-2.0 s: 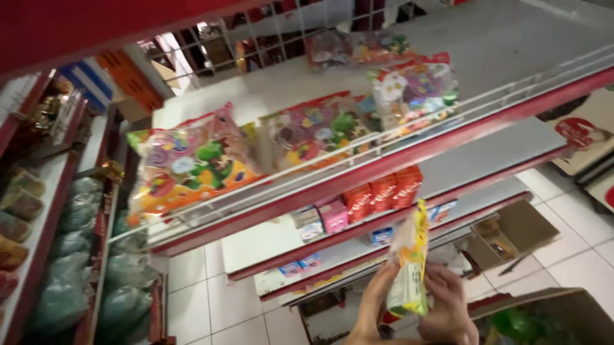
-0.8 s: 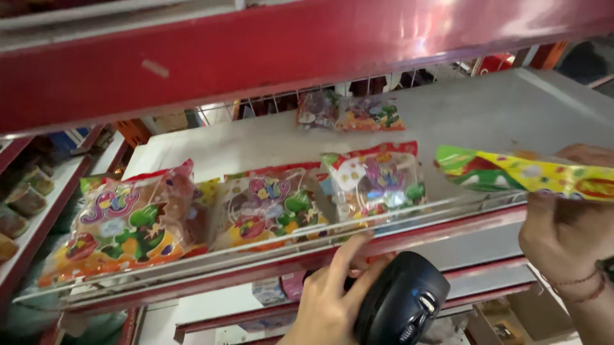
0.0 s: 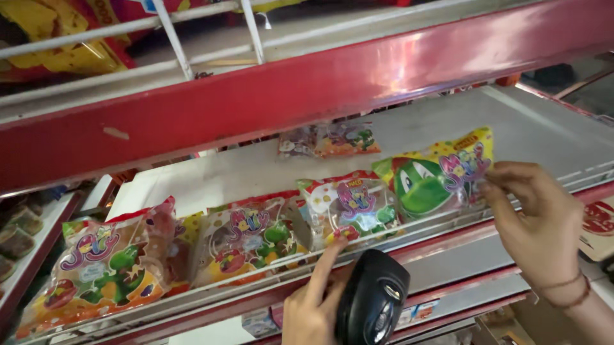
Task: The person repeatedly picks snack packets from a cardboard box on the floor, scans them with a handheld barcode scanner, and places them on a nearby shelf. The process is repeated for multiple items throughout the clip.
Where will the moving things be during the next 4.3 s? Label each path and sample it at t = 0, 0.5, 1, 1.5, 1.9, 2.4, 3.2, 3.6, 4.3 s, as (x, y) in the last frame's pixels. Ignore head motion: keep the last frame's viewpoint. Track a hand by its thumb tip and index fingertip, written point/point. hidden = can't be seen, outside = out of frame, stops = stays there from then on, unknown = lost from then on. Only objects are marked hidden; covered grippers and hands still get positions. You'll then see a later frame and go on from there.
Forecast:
black handheld barcode scanner: (374, 299) (374, 298) (373, 302) outside outside outside outside outside outside
yellow and green jelly packet: (436, 178) (440, 178) (432, 190) (452, 184) hidden hidden hidden hidden hidden
left hand: (342, 296)/(350, 267) (373, 323)/(359, 266) (373, 327)/(361, 267) outside/(378, 339) outside outside outside outside outside
right hand: (488, 188)/(497, 168) (502, 175)/(487, 157) (493, 182)/(473, 177) (521, 243)/(523, 222) outside outside outside outside outside

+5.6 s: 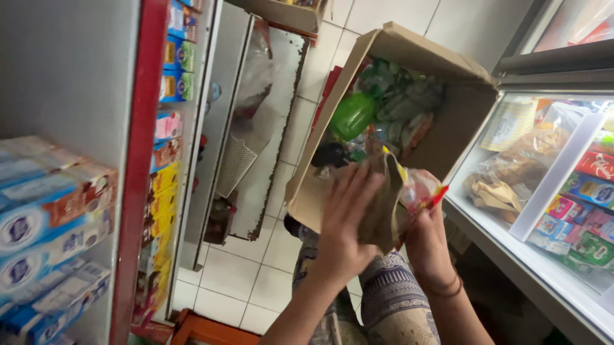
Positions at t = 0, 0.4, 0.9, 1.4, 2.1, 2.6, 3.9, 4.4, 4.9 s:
yellow and green jelly packet: (414, 190) (407, 189) (399, 225) (426, 172) (494, 138) (473, 147) (382, 179) (341, 215) (378, 170)
folded brown cloth: (376, 201) (379, 237) (343, 203) (402, 193) (366, 170) stops
grey checkered rag: (411, 99) (411, 99) (411, 99) (411, 99) (411, 99) (411, 99) (341, 226) (309, 227) (367, 218)
left hand: (384, 224)/(368, 179) (395, 264)/(417, 244) (339, 222)/(350, 185) (414, 216)/(423, 180) (399, 195)/(399, 166) (374, 138)/(372, 113) (341, 239)/(343, 218) (360, 257)/(325, 213) (379, 230)/(386, 218)
right hand: (416, 205)/(408, 173) (435, 199)/(422, 161) (425, 222)/(411, 175) (424, 203)/(428, 167) (534, 152)/(515, 123) (497, 157)/(486, 141) (421, 183)/(398, 152) (355, 222)/(364, 160) (410, 185)/(393, 168)

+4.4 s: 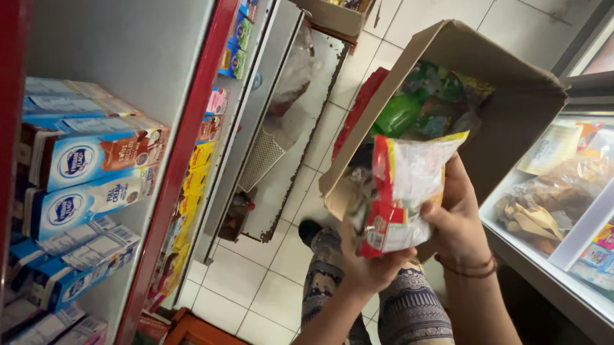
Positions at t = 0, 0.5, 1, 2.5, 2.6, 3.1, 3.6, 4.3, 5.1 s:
black handheld barcode scanner: (362, 156) (362, 156) (362, 156) (379, 234) (379, 310) outside outside hidden hidden
yellow and green jelly packet: (408, 194) (437, 152) (509, 171) (519, 218) (529, 226) (402, 335) outside hidden hidden
grey checkered rag: (363, 206) (425, 204) (432, 91) (437, 111) stops
left hand: (413, 250)/(369, 198) (428, 223)/(446, 207) (434, 103)/(423, 73) (381, 271)/(374, 245) (397, 338)/(394, 301) outside outside unknown
right hand: (423, 204)/(428, 137) (474, 172)/(449, 154) (580, 179)/(508, 156) (574, 248)/(584, 180) (582, 277)/(597, 197) outside/(445, 315) outside unknown

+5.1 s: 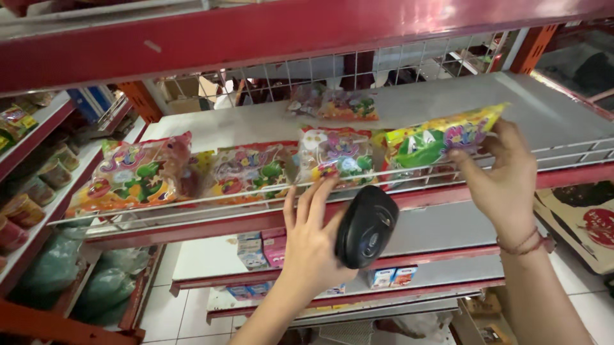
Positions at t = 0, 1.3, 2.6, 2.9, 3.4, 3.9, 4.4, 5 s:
black handheld barcode scanner: (366, 227) outside outside outside outside outside outside outside
yellow and green jelly packet: (441, 141) (417, 124) stops
red and orange jelly packet: hidden hidden outside outside outside outside outside (386, 324)
left hand: (364, 254)/(352, 204) outside/(465, 319) outside outside outside outside outside outside
right hand: (454, 154)/(481, 117) outside outside outside outside outside outside outside/(398, 323)

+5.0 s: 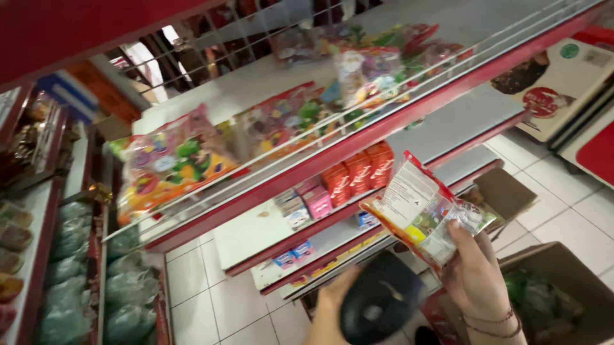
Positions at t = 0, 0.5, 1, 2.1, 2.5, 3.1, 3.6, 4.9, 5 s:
black handheld barcode scanner: (379, 298) (358, 320) (332, 296) (282, 196) (277, 194) (276, 213) (376, 239) (473, 283) (471, 286)
red and orange jelly packet: (429, 215) (377, 226) (343, 225) (271, 108) (261, 121) (261, 122) (261, 122) hidden hidden
left hand: (373, 316)/(357, 273) (340, 311)/(339, 298) (329, 273)/(308, 236) (291, 215)/(262, 179) (285, 215)/(256, 179) (282, 238)/(255, 192) (376, 263)/(368, 215) (485, 299)/(476, 298) (482, 301)/(475, 300)
right hand: (455, 223)/(442, 207) (398, 250)/(398, 230) (371, 249)/(385, 207) (285, 107)/(294, 43) (279, 119)/(275, 85) (280, 146)/(278, 99) (435, 189)/(507, 150) (520, 321)/(538, 316) (510, 318)/(536, 313)

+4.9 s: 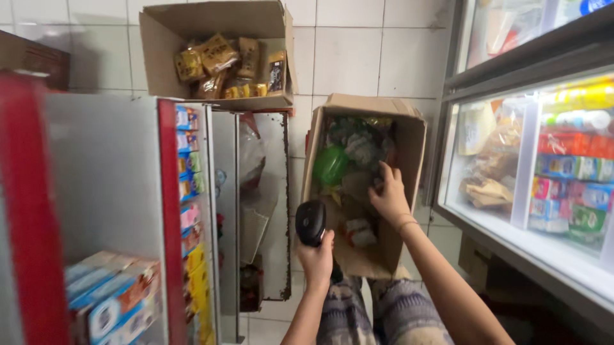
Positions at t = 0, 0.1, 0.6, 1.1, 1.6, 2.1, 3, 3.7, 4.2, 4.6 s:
black handheld barcode scanner: (311, 223) (313, 219) (311, 202) (318, 214) (320, 214) (323, 217) outside outside outside outside
yellow and green jelly packet: (378, 126) (378, 126) hidden hidden hidden (382, 138) (400, 315) outside outside outside
grey checkered rag: (362, 149) (362, 149) (358, 165) (367, 168) (367, 168) (367, 168) hidden hidden hidden hidden
left hand: (331, 231)/(325, 232) (331, 228)/(327, 230) (332, 209)/(329, 209) (336, 222)/(333, 224) (337, 222)/(331, 223) (339, 226)/(330, 223) outside/(367, 335) outside outside outside
right hand: (372, 190)/(381, 164) (367, 178)/(380, 150) (366, 159)/(367, 150) (382, 156)/(396, 127) (383, 126)/(390, 126) (385, 144)/(389, 142) (446, 309)/(465, 283) (465, 344)/(446, 311) outside outside

